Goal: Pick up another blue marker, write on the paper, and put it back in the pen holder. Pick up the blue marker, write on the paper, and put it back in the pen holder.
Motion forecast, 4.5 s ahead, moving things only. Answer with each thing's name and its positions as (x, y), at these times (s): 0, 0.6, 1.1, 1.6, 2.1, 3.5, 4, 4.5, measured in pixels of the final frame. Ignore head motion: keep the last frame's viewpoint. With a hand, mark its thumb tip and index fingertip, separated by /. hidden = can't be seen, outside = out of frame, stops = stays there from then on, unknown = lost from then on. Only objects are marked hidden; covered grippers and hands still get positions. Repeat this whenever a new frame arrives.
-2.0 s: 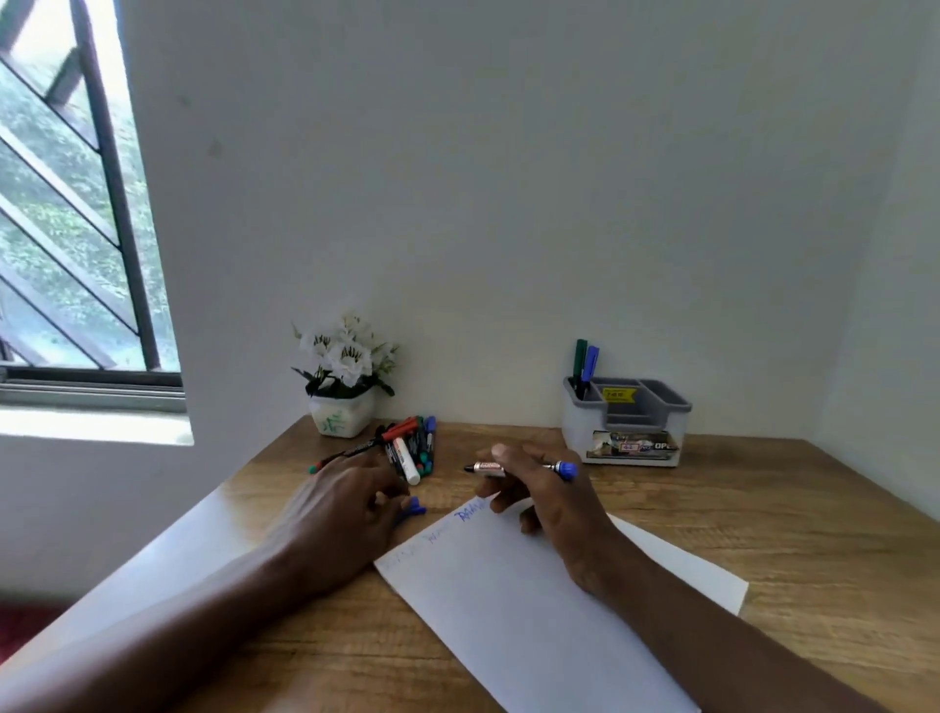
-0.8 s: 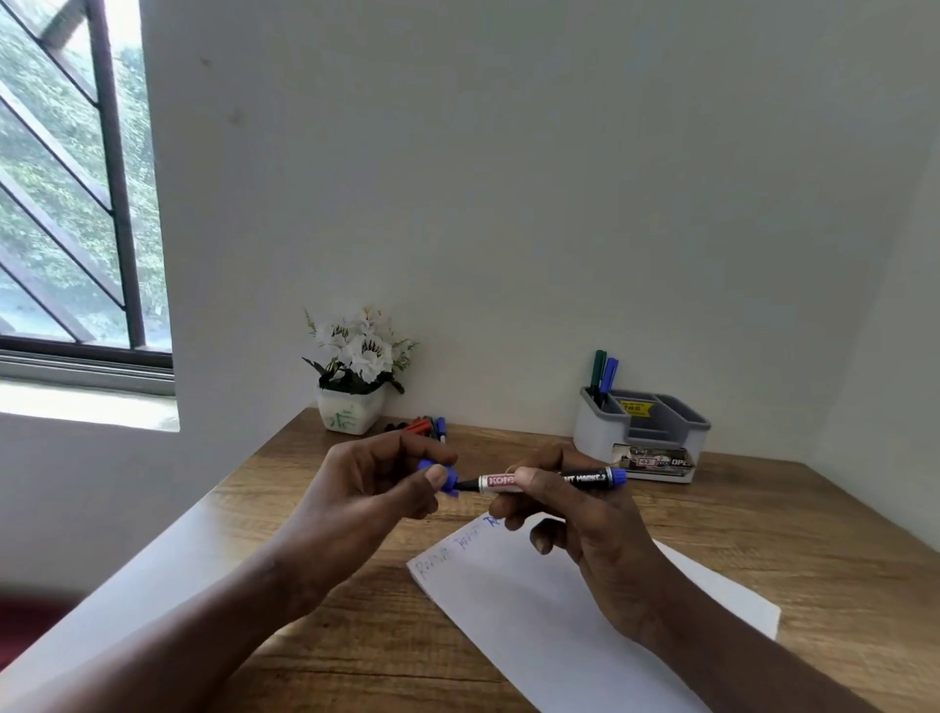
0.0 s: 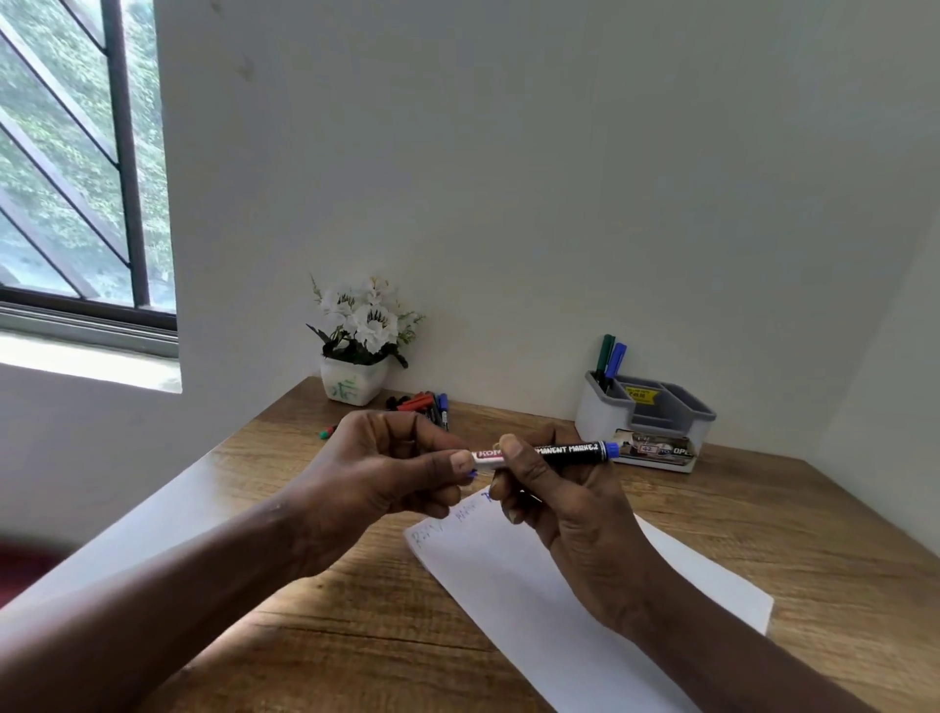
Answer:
thick blue permanent marker: (538, 456) (619, 433) (657, 335) (637, 336) (612, 377) stops
wide blue marker cap: (464, 466) (561, 414) (674, 294) (654, 304) (615, 361) stops
slim blue marker with black barrel: (444, 412) (444, 412) (444, 412) (444, 412) (444, 412) (460, 445) (474, 465) (518, 424)
slim blue marker cap: (442, 401) (442, 401) (442, 401) (442, 401) (442, 401) (434, 434) (439, 458) (413, 447)
left hand: (469, 469)/(466, 464) (441, 480)/(423, 445) (436, 488)/(419, 446) (442, 485)/(425, 441) (436, 484)/(424, 440) (433, 447)/(434, 391) (448, 467)/(465, 446) (400, 441)/(415, 427)
right hand: (504, 436)/(493, 458) (597, 419)/(571, 408) (650, 344)/(633, 313) (628, 353)/(646, 292) (611, 360)/(606, 323) (454, 448)/(448, 437) (465, 462)/(457, 452) (534, 449)/(504, 390)

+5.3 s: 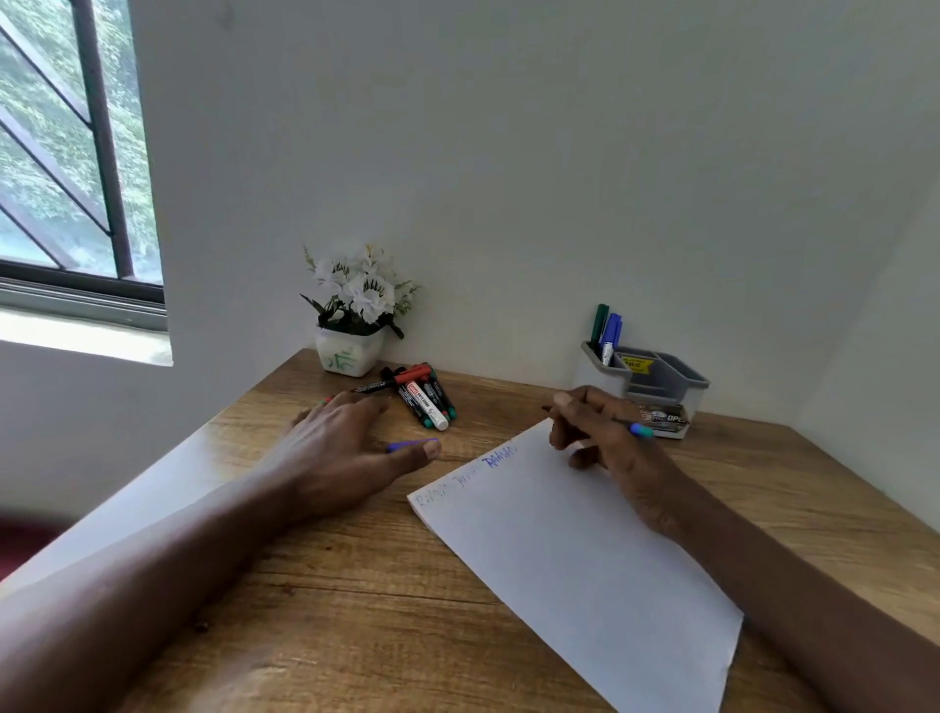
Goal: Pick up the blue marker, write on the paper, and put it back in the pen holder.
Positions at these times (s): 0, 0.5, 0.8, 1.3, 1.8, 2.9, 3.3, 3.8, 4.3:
slim blue marker with black barrel: (599, 420) (556, 443) (551, 449) (527, 426) (531, 425) stops
left hand: (442, 439)/(393, 400) (443, 465)/(386, 418) (448, 477)/(386, 415) (449, 479)/(391, 434) stops
right hand: (558, 399)/(551, 421) (507, 430)/(494, 439) (495, 436)/(483, 449) (481, 456)/(487, 464) (482, 453)/(490, 466) (482, 452)/(494, 462) stops

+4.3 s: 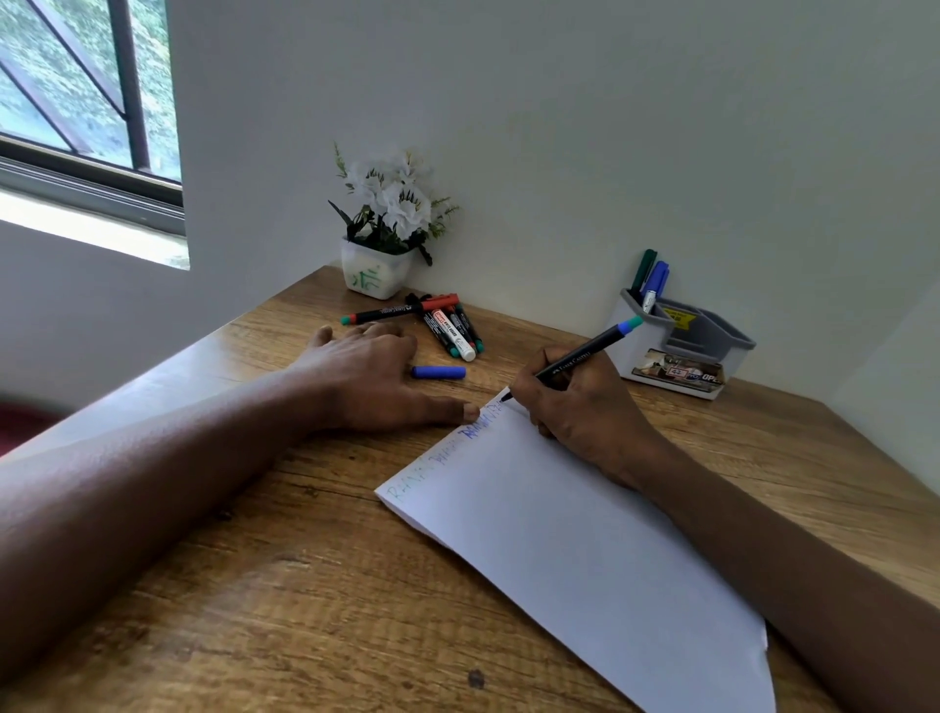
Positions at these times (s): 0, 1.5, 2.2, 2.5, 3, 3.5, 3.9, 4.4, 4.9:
slim blue marker with black barrel: (574, 357) (581, 356) (608, 351) (614, 358) (588, 363) (575, 359) (575, 331) (608, 309) (715, 286)
slim blue marker cap: (439, 372) (439, 372) (439, 372) (452, 372) (456, 347) (469, 354) (506, 340) (537, 312) (736, 232)
left hand: (476, 404)/(416, 361) (478, 404)/(418, 356) (476, 398)/(427, 352) (449, 365)/(446, 338) (442, 353)/(455, 345) (455, 357)/(466, 348) (481, 348)/(487, 343) (489, 349)/(479, 323) (468, 384)/(441, 330)
right hand: (516, 378)/(526, 396) (519, 376)/(531, 391) (541, 354)/(534, 364) (567, 336)/(539, 339) (538, 354)/(533, 353) (535, 355)/(523, 353) (529, 318)/(538, 341) (569, 287)/(546, 307) (717, 278)/(712, 249)

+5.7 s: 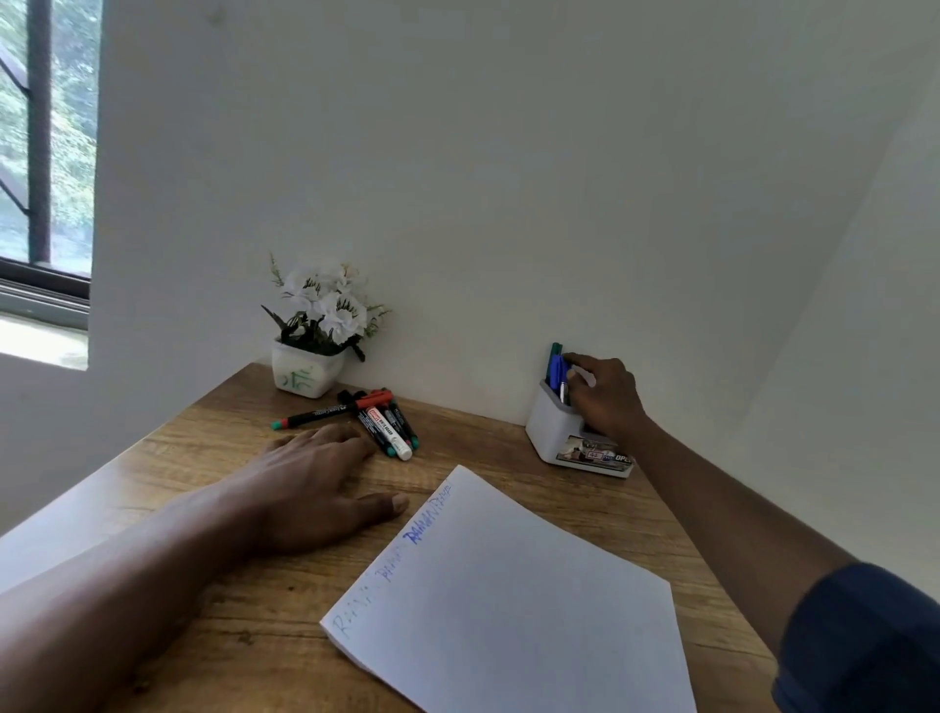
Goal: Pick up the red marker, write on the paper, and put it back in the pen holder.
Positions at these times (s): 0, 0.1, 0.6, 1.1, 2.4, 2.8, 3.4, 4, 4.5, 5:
red marker with black barrel: (332, 412) (332, 412) (332, 412) (342, 413) (487, 463) (497, 456) (509, 453) (521, 442) (515, 448) (511, 447)
red marker cap: (373, 400) (373, 400) (373, 400) hidden (454, 497) (437, 501) (391, 490) (380, 495) stops
white paper: (511, 603) (511, 603) (511, 603) (511, 603) (511, 603) (511, 603) (511, 603) (522, 642) (508, 641) (508, 641)
left hand: (409, 497)/(386, 436) (410, 497)/(385, 436) (410, 496)/(386, 436) (406, 496)/(380, 440) (456, 511)/(449, 540) (441, 513)/(482, 475) (409, 490)/(392, 481) (433, 529)/(370, 449) (430, 531)/(373, 460) (427, 530)/(376, 464)
right hand: (574, 377)/(567, 358) (581, 371)/(582, 341) (437, 378)/(421, 375) (358, 411)/(326, 393) (472, 453)/(468, 495) (499, 440)/(489, 471) (501, 441)/(474, 459) (472, 454)/(465, 463) (469, 483)/(477, 492) (466, 483)/(473, 492)

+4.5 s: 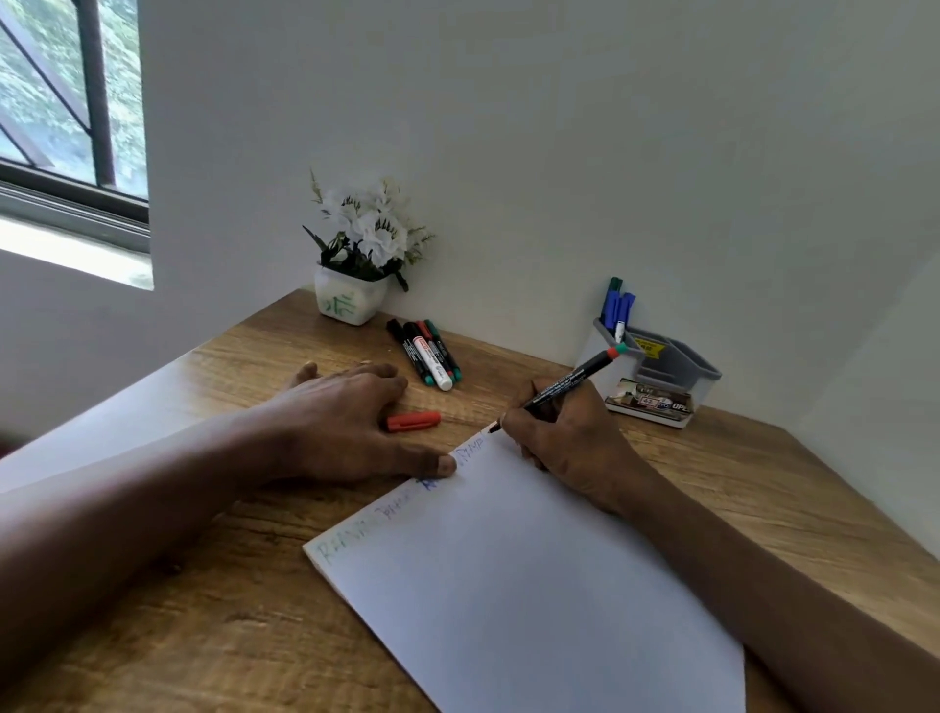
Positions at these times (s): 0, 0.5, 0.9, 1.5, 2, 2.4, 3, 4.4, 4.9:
red marker with black barrel: (560, 388) (557, 389) (558, 390) (564, 386) (562, 387) (568, 385) (566, 387) (571, 406) (571, 398)
red marker cap: (414, 420) (414, 420) (414, 420) (414, 420) (414, 420) (414, 420) (414, 420) (465, 399) (481, 400)
left hand: (459, 459)/(410, 388) (457, 457)/(412, 391) (457, 457)/(413, 384) (456, 456)/(412, 392) (454, 454)/(414, 386) (455, 454)/(414, 383) (455, 451)/(415, 386) (453, 407)/(452, 395) (463, 411)/(465, 403)
right hand: (506, 417)/(514, 426) (502, 416)/(511, 427) (502, 416)/(509, 427) (504, 412)/(517, 427) (505, 414)/(515, 423) (510, 410)/(520, 421) (512, 409)/(519, 416) (503, 405)/(498, 399) (502, 396)/(503, 405)

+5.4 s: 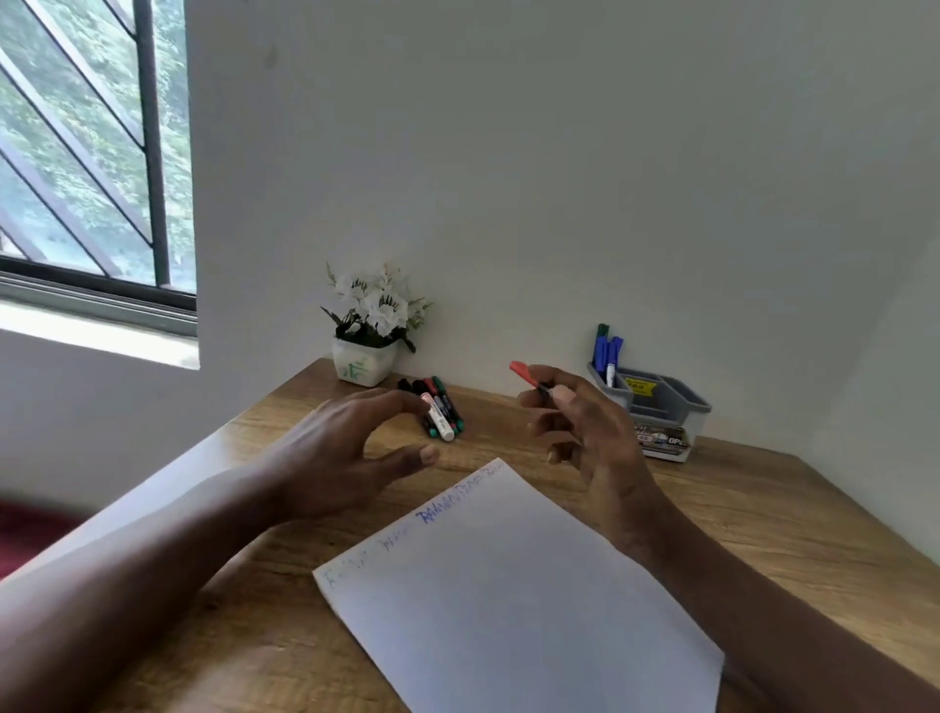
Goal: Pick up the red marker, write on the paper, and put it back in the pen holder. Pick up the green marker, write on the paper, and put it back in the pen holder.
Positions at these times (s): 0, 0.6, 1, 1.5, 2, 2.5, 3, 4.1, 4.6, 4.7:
red marker with black barrel: (555, 401) (683, 350) (696, 333) (680, 375) stops
red marker cap: (523, 372) (701, 313) (710, 299) (683, 363) stops
green marker with black barrel: (449, 404) (449, 404) (449, 404) (449, 404) (449, 404) (449, 404) (457, 397) (479, 473) stops
left hand: (438, 449)/(434, 403) (439, 484)/(421, 424) (437, 477)/(428, 419) (440, 484)/(431, 417) (448, 480)/(426, 419) (446, 481)/(427, 419) (446, 481)/(428, 422) (445, 472)/(461, 450) (447, 464)/(458, 452) (449, 462)/(458, 453)
right hand: (553, 392)/(526, 373) (671, 344)/(725, 296) (690, 332)/(721, 284) (684, 383)/(692, 350) (629, 363)/(619, 340) (451, 386)/(449, 374) (440, 401)/(455, 375) (475, 473)/(474, 482) (470, 469)/(485, 493) (468, 469)/(492, 494)

